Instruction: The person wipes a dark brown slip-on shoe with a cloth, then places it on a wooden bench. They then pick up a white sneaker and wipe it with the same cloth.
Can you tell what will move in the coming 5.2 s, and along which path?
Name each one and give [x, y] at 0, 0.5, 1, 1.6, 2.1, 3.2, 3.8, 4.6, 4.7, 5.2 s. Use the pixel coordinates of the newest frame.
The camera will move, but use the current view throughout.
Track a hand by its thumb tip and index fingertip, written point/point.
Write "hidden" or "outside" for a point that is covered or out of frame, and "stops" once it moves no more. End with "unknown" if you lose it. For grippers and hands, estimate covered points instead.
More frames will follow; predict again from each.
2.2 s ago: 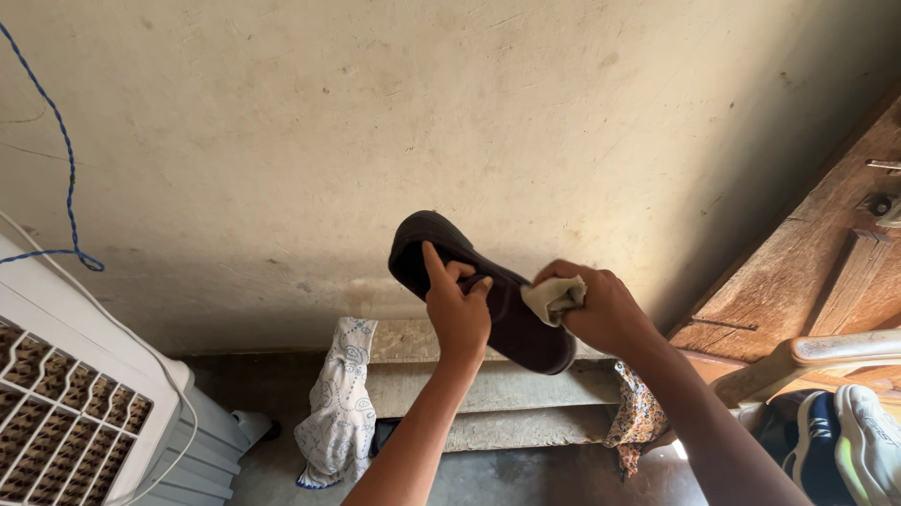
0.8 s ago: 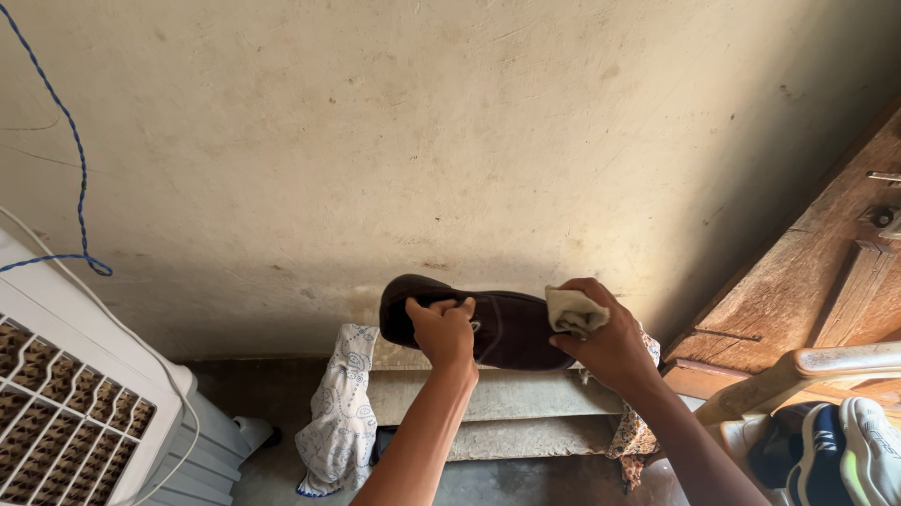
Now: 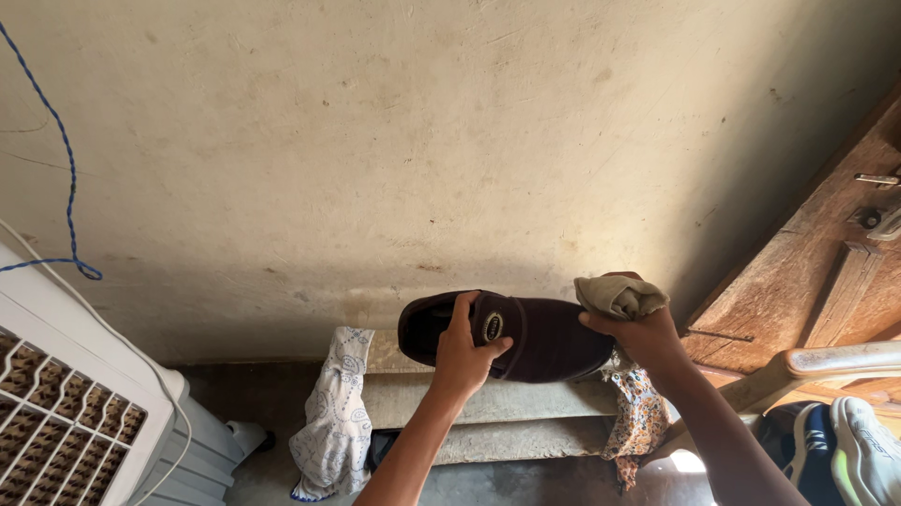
dark brown slip-on shoe: [508, 336] [503, 339] [501, 338] [495, 332] [488, 332] [480, 331] stops
beige wiping cloth: [618, 295] [566, 330] [559, 315] [536, 325] [567, 317] [555, 324] [532, 343] [541, 336] [565, 332] [527, 330]
left hand: [512, 342]/[486, 301] [513, 330]/[489, 304] [510, 338]/[490, 306] [504, 323]/[482, 299] [494, 317]/[473, 297] [476, 311]/[463, 305] stops
right hand: [583, 319]/[598, 286] [570, 342]/[538, 310] [559, 334]/[540, 296] [544, 340]/[517, 304] [575, 334]/[554, 301] [554, 360]/[533, 312] [538, 363]/[514, 345] [544, 368]/[523, 342] [562, 358]/[544, 321] [538, 360]/[510, 343]

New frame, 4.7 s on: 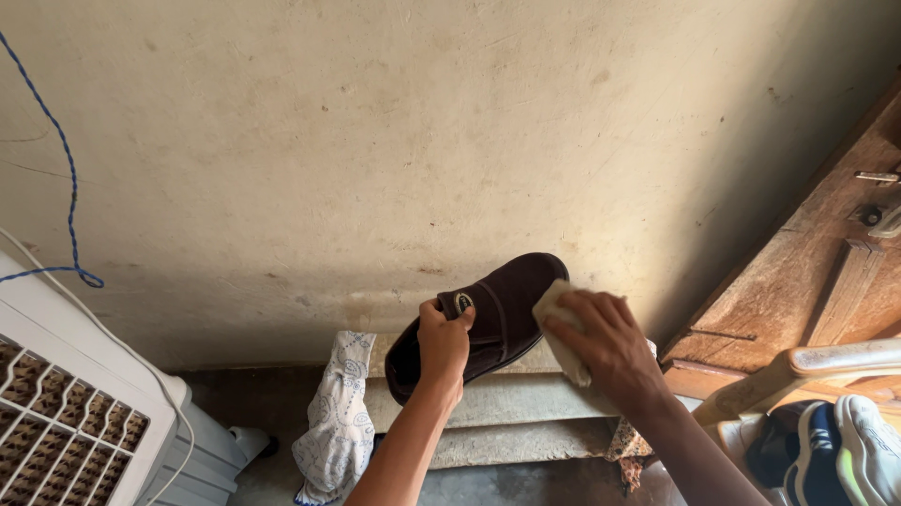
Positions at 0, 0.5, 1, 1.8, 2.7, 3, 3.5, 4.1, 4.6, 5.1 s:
dark brown slip-on shoe: [477, 326] [479, 325] [481, 323] [479, 333] [489, 349] [491, 352] [475, 341] [456, 344] [459, 341] [490, 333]
beige wiping cloth: [562, 330] [524, 329] [506, 362] [571, 315] [525, 329] [543, 315] [550, 323] [566, 324] [559, 340] [574, 358]
left hand: [469, 310]/[455, 307] [472, 309]/[456, 306] [468, 311]/[464, 312] [471, 317]/[460, 312] [487, 331]/[479, 321] [486, 334]/[478, 327] [468, 326]/[459, 318] [446, 329]/[436, 319] [444, 329]/[435, 323] [473, 325]/[464, 321]
right hand: [559, 356]/[541, 320] [536, 359]/[507, 342] [520, 384]/[489, 376] [572, 333]/[556, 301] [539, 351]/[511, 315] [554, 331]/[530, 299] [564, 346]/[533, 311] [575, 346]/[555, 310] [555, 369]/[553, 317] [573, 388]/[563, 340]

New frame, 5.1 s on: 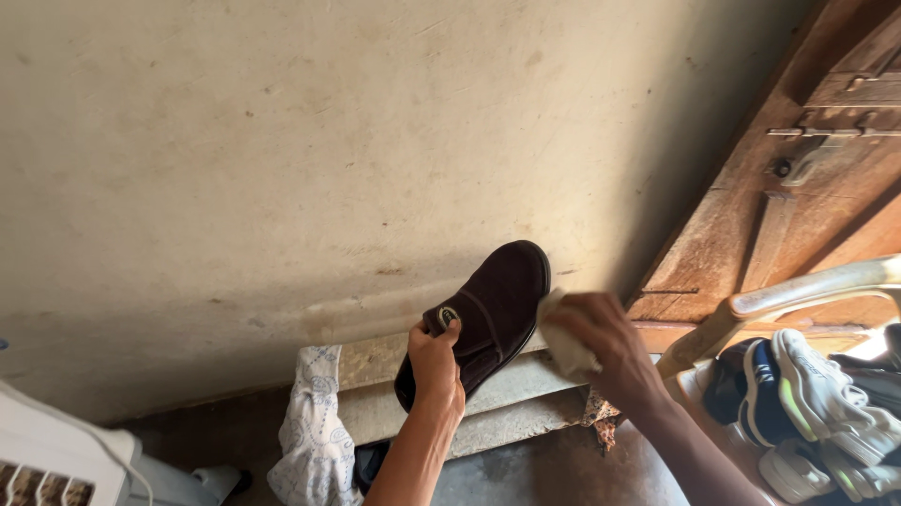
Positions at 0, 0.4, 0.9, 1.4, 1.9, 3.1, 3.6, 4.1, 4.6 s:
dark brown slip-on shoe: [473, 326] [490, 335] [575, 344] [677, 351] [735, 346] [740, 341] [726, 343] [707, 346] [639, 348]
beige wiping cloth: [565, 336] [599, 364] [701, 371] [796, 381] [877, 392] [852, 373] [864, 396] stops
left hand: [456, 321]/[446, 319] [470, 329]/[460, 326] [559, 334]/[543, 329] [665, 341]/[644, 334] [729, 338]/[706, 325] [728, 339]/[701, 333] [709, 349]/[685, 339] [712, 354]/[689, 343] [633, 383]/[583, 346]
right hand: [563, 365]/[548, 320] [616, 386]/[594, 343] [698, 382]/[712, 355] [792, 384]/[809, 371] [870, 392]/[891, 387] [826, 366]/[851, 351] [758, 395]/[765, 366] [710, 405]/[734, 366] [669, 390]/[659, 351]

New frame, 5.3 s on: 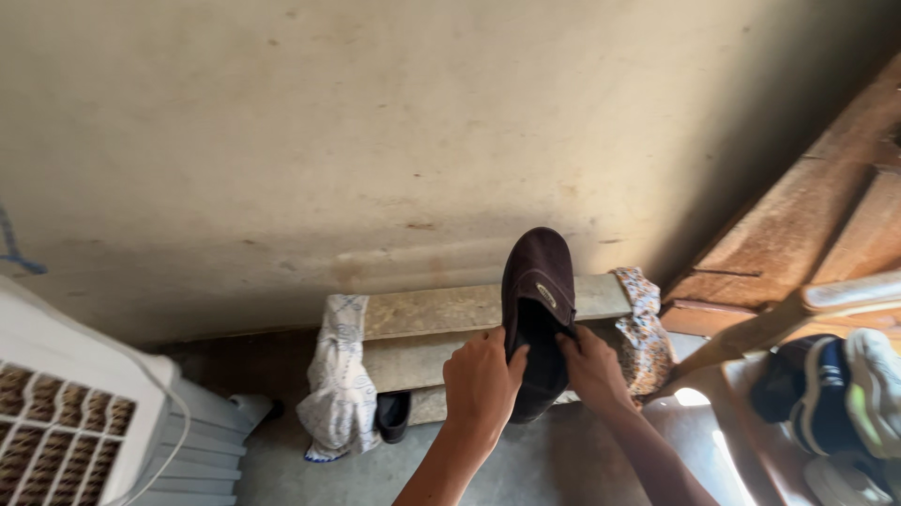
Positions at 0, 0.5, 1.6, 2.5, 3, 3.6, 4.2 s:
dark brown slip-on shoe: [538, 319] [494, 300] [512, 280] [543, 284] [503, 286] [536, 287] [530, 296]
left hand: [523, 347]/[500, 351] [477, 330]/[460, 342] [481, 331]/[480, 322] [518, 298]/[516, 313] [542, 329]/[461, 295] [517, 309]/[489, 266] [531, 329]/[539, 299]
right hand: [561, 334]/[564, 335] [531, 329]/[535, 300] [535, 330]/[560, 273] [560, 305]/[545, 304] [552, 286]/[557, 268] [555, 301]/[537, 290] [546, 314]/[538, 298]

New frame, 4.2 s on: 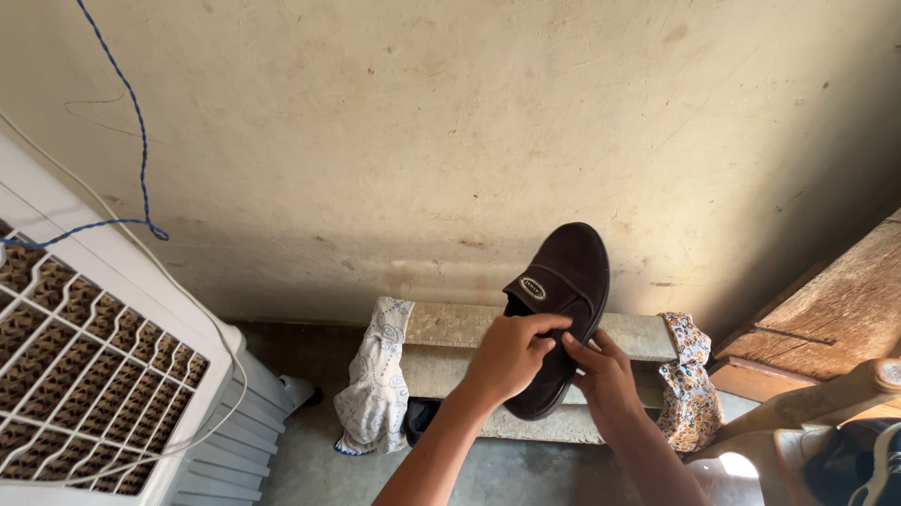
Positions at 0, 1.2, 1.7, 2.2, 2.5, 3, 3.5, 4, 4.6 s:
dark brown slip-on shoe: [558, 318] [536, 307] [536, 318] [548, 310] [542, 322] [539, 327] [527, 345] [490, 348] [454, 380]
left hand: [553, 347]/[565, 321] [505, 320]/[489, 276] [503, 309]/[506, 264] [512, 325]/[516, 268] [523, 335]/[501, 289] [500, 372]/[499, 341] [496, 387]/[494, 359] [465, 389]/[458, 368] [428, 418]/[427, 396]
right hand: [570, 336]/[565, 322] [566, 327]/[579, 278] [580, 341]/[578, 288] [573, 335]/[592, 287] [561, 350]/[574, 339] [542, 372]/[570, 352] [537, 390]/[554, 385] [513, 400]/[519, 378] [469, 429]/[480, 408]

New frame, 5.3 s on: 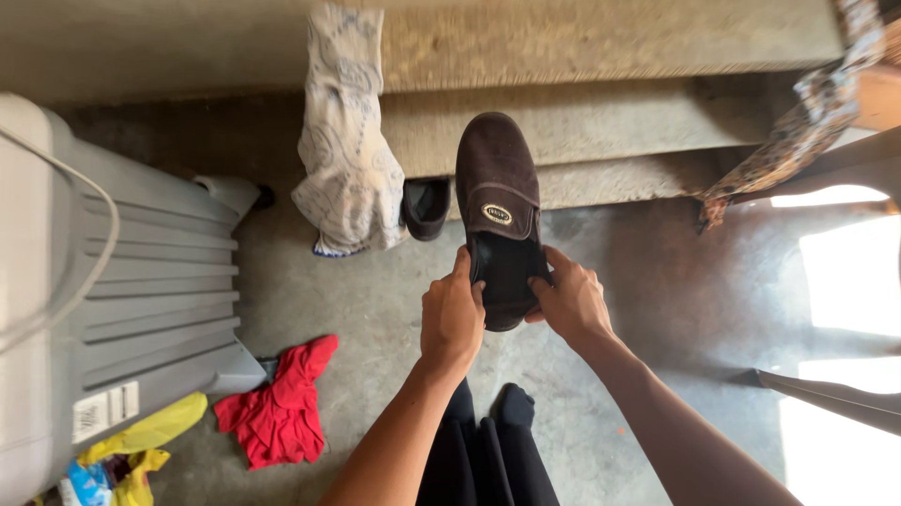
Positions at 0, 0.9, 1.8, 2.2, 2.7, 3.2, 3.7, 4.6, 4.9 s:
dark brown slip-on shoe: [500, 221] [486, 236] [479, 189] [478, 187] [477, 183] [478, 180] [478, 185] stops
left hand: [478, 281]/[463, 249] [471, 275]/[460, 251] [466, 209]/[455, 192] [472, 204]/[458, 180] [473, 220]/[472, 214] [470, 207]/[470, 199] [473, 218]/[471, 203] [477, 221]/[471, 210] [492, 224]/[486, 209]
right hand: [535, 283]/[534, 253] [506, 275]/[507, 259] [497, 209]/[500, 198] [496, 199]/[501, 180] [487, 218]/[485, 208] [489, 209]/[490, 202] [490, 217]/[489, 200] [524, 227]/[520, 200] [561, 232]/[556, 210]

